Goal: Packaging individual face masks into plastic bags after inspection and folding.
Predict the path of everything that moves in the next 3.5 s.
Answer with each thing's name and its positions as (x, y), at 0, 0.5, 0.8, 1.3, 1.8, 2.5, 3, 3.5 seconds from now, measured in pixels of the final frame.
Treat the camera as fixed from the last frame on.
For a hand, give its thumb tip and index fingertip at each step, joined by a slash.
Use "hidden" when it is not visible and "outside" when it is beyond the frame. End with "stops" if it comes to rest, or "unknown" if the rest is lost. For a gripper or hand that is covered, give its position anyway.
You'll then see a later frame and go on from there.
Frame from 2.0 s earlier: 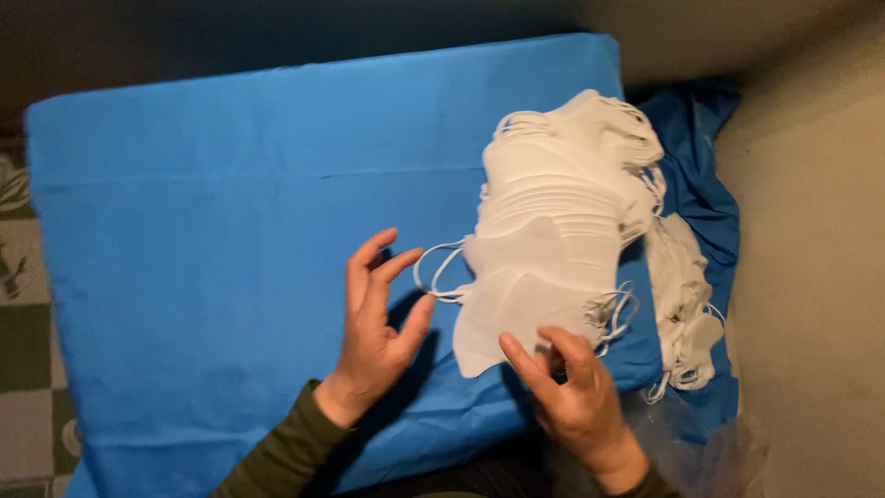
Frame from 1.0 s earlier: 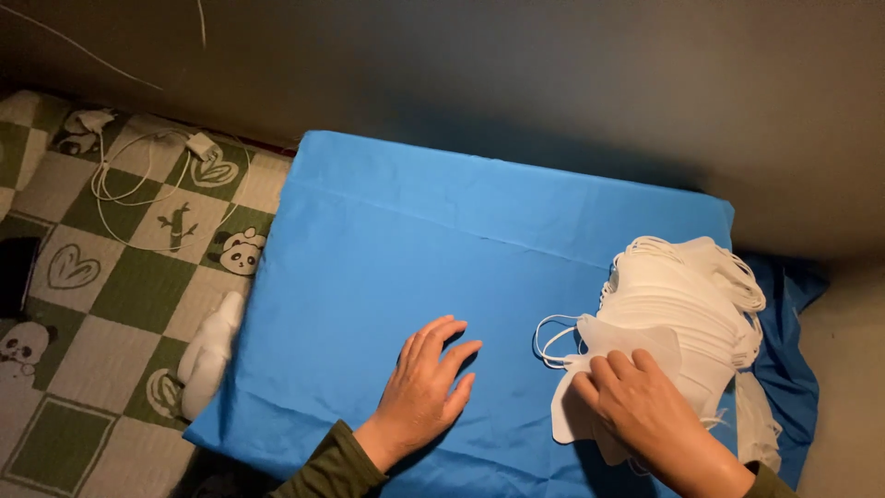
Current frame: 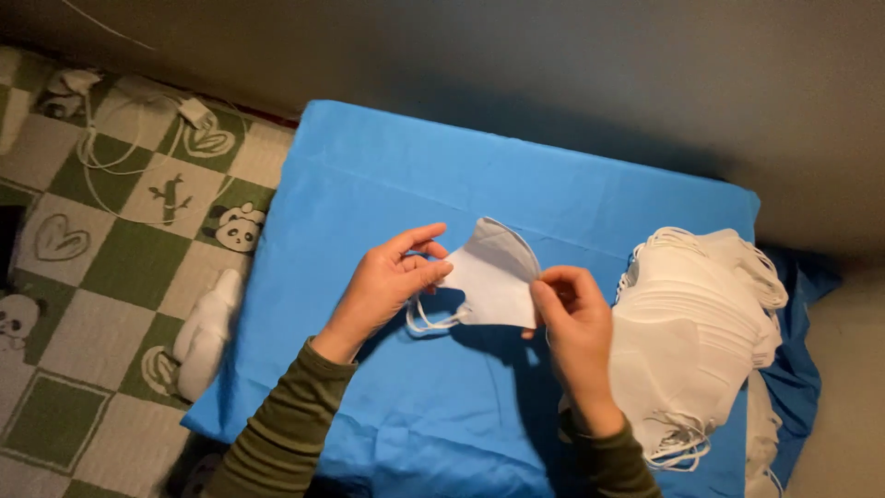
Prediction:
white folded face mask: (607, 390) (607, 390) (607, 390) (607, 390) (607, 390) (612, 393) (627, 413) (547, 356)
left hand: (449, 273)/(441, 226) (433, 266)/(443, 247) (431, 263)/(445, 252) (436, 263)/(444, 246) (437, 263)/(446, 244) (432, 260)/(438, 242) (433, 260)/(439, 243) (419, 301)/(472, 241)
right hand: (536, 284)/(540, 280) (533, 293)/(526, 268) (529, 297)/(529, 269) (625, 363)/(637, 328) (587, 425)/(567, 381) (578, 410)/(578, 400) (646, 421)/(623, 393) (620, 357)/(611, 322)

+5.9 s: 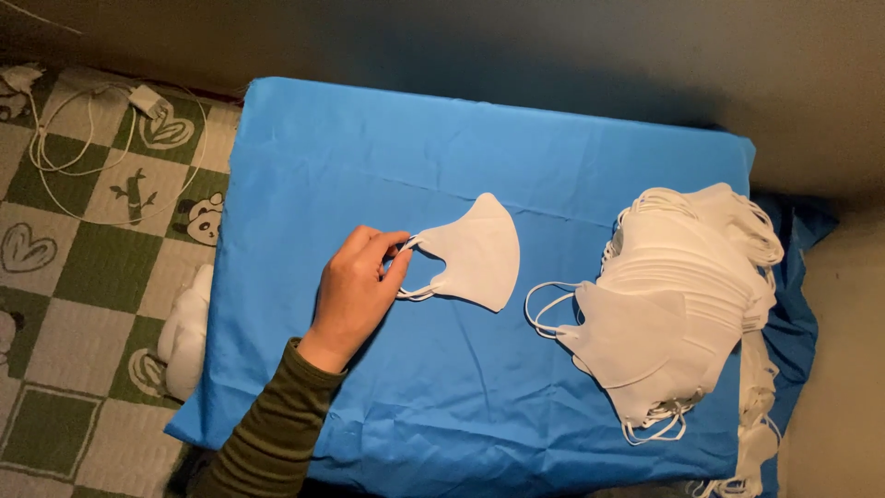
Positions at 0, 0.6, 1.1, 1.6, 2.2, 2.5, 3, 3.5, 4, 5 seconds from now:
white folded face mask: (633, 329) (633, 329) (633, 329) (633, 329) (635, 338) (629, 344) (536, 373) (508, 364) (506, 371) (490, 268)
white folded face mask: hidden hidden hidden hidden hidden hidden (577, 416) (636, 389) (664, 366) (664, 366)
left hand: (409, 253)/(407, 238) (408, 251)/(407, 235) (408, 257)/(406, 240) (403, 261)/(404, 244) (403, 261)/(404, 244) (403, 259)/(404, 242) (477, 400)/(505, 318) (473, 344)/(478, 340) (466, 344)/(476, 339) (416, 264)/(420, 236)

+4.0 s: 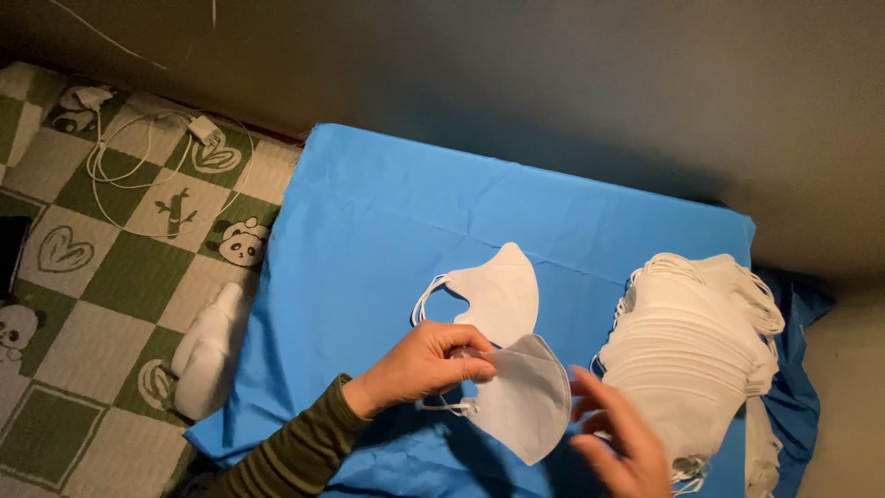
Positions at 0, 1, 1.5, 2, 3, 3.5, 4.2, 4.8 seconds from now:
white folded face mask: (526, 397) (513, 302) (502, 296) (506, 292) (513, 293) (513, 293) hidden hidden
white folded face mask: (671, 408) (671, 408) (671, 408) (671, 408) (662, 432) (545, 412) (504, 298) (498, 297)
left hand: (486, 371)/(494, 368) (445, 292)/(451, 267) (435, 294)/(442, 268) (440, 294)/(444, 272) (445, 292)/(442, 265) (457, 359)/(505, 298) (442, 289)/(450, 265) (432, 294)/(446, 273)
right hand: (576, 439)/(583, 380) (550, 313)/(555, 283) (534, 303)/(537, 277) (538, 318)/(542, 290) (674, 428)/(665, 412) (599, 425)/(586, 404) (534, 307)/(540, 282) (530, 302)/(529, 286)

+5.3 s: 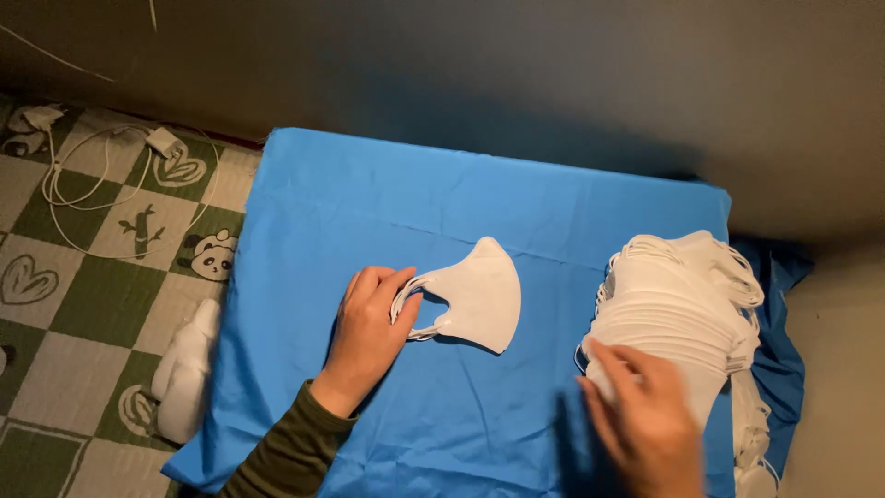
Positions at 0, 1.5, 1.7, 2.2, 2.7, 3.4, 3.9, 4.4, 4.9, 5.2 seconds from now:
white folded face mask: (664, 380) (648, 395) (648, 397) (624, 426) (502, 313) (478, 294) (484, 290) stops
white folded face mask: hidden hidden hidden (658, 389) (658, 389) (658, 389) (658, 389) (658, 389) (645, 396) (586, 430)
left hand: (415, 299)/(412, 272) (420, 302)/(416, 274) (420, 300)/(417, 269) (435, 315)/(432, 274) (437, 312)/(438, 277) (410, 298)/(419, 266) (418, 296)/(413, 259) (424, 290)/(409, 256) (424, 292)/(408, 254) (429, 312)/(412, 261)
right hand: (589, 390)/(596, 343) (645, 399)/(645, 364) (643, 394)/(646, 365) (654, 450)/(630, 416) (541, 320)/(566, 272) (508, 287)/(511, 257) (532, 354)/(537, 322) (661, 393)/(675, 354) (673, 408)/(675, 391) (638, 456)/(621, 427)

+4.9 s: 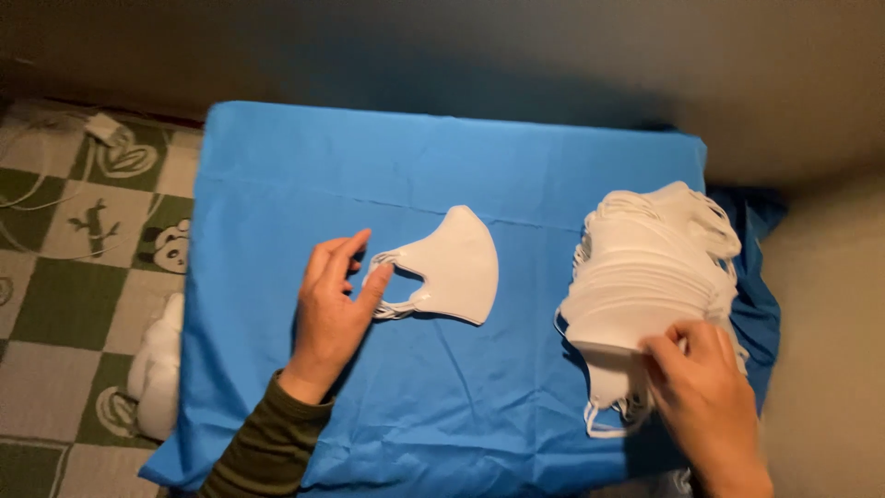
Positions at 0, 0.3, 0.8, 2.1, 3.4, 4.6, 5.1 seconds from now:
white folded face mask: (619, 357) (561, 397) (453, 299) (438, 272) (451, 270) stops
white folded face mask: hidden (615, 350) (615, 350) (615, 350) (615, 350) (618, 355) (525, 386)
left hand: (388, 273)/(368, 234) (393, 293)/(371, 241) (394, 311)/(403, 274) (374, 279)/(377, 255) (381, 281)/(372, 250) (386, 278)/(374, 242) (401, 399)/(436, 288)
right hand: (651, 364)/(652, 347) (618, 415)/(600, 388) (510, 309)/(510, 273) (480, 271)/(472, 248) (620, 362)/(628, 321) (633, 356)/(640, 321) (575, 380)/(556, 361)

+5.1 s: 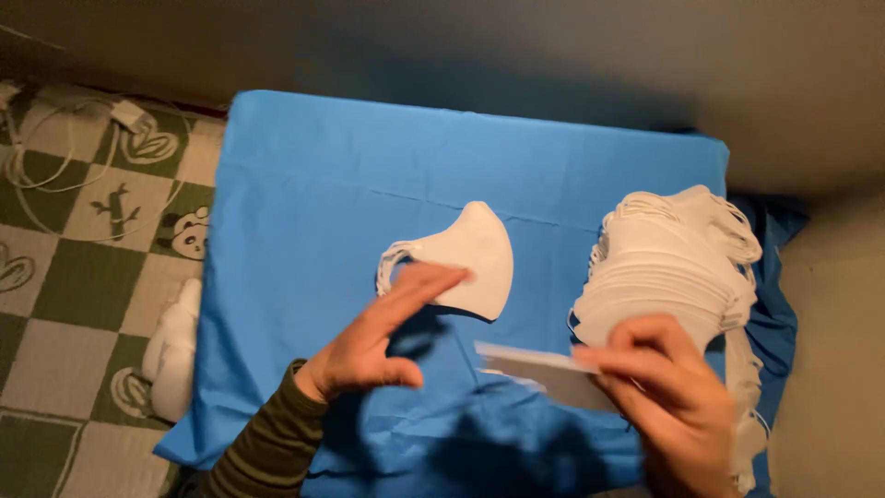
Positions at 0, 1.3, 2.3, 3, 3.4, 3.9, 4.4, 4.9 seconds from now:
white folded face mask: (556, 376) (469, 262) (479, 261) (479, 261) hidden hidden hidden hidden
white folded face mask: (639, 321) (639, 321) (655, 337) (532, 358) (479, 259) (468, 263) stops
left hand: (430, 383)/(464, 276) (402, 266)/(406, 236) (397, 253)/(395, 227) (398, 366)/(456, 268) (404, 271)/(405, 236) (396, 263)/(406, 237) (395, 263)/(407, 240) (397, 269)/(391, 236)
right hand: (600, 374)/(581, 355) (506, 271)/(501, 248) (671, 331)/(678, 309) (571, 369)/(558, 361) (517, 287)/(541, 239) (499, 286)/(505, 251) (499, 289)/(504, 253) (616, 366)/(635, 326)

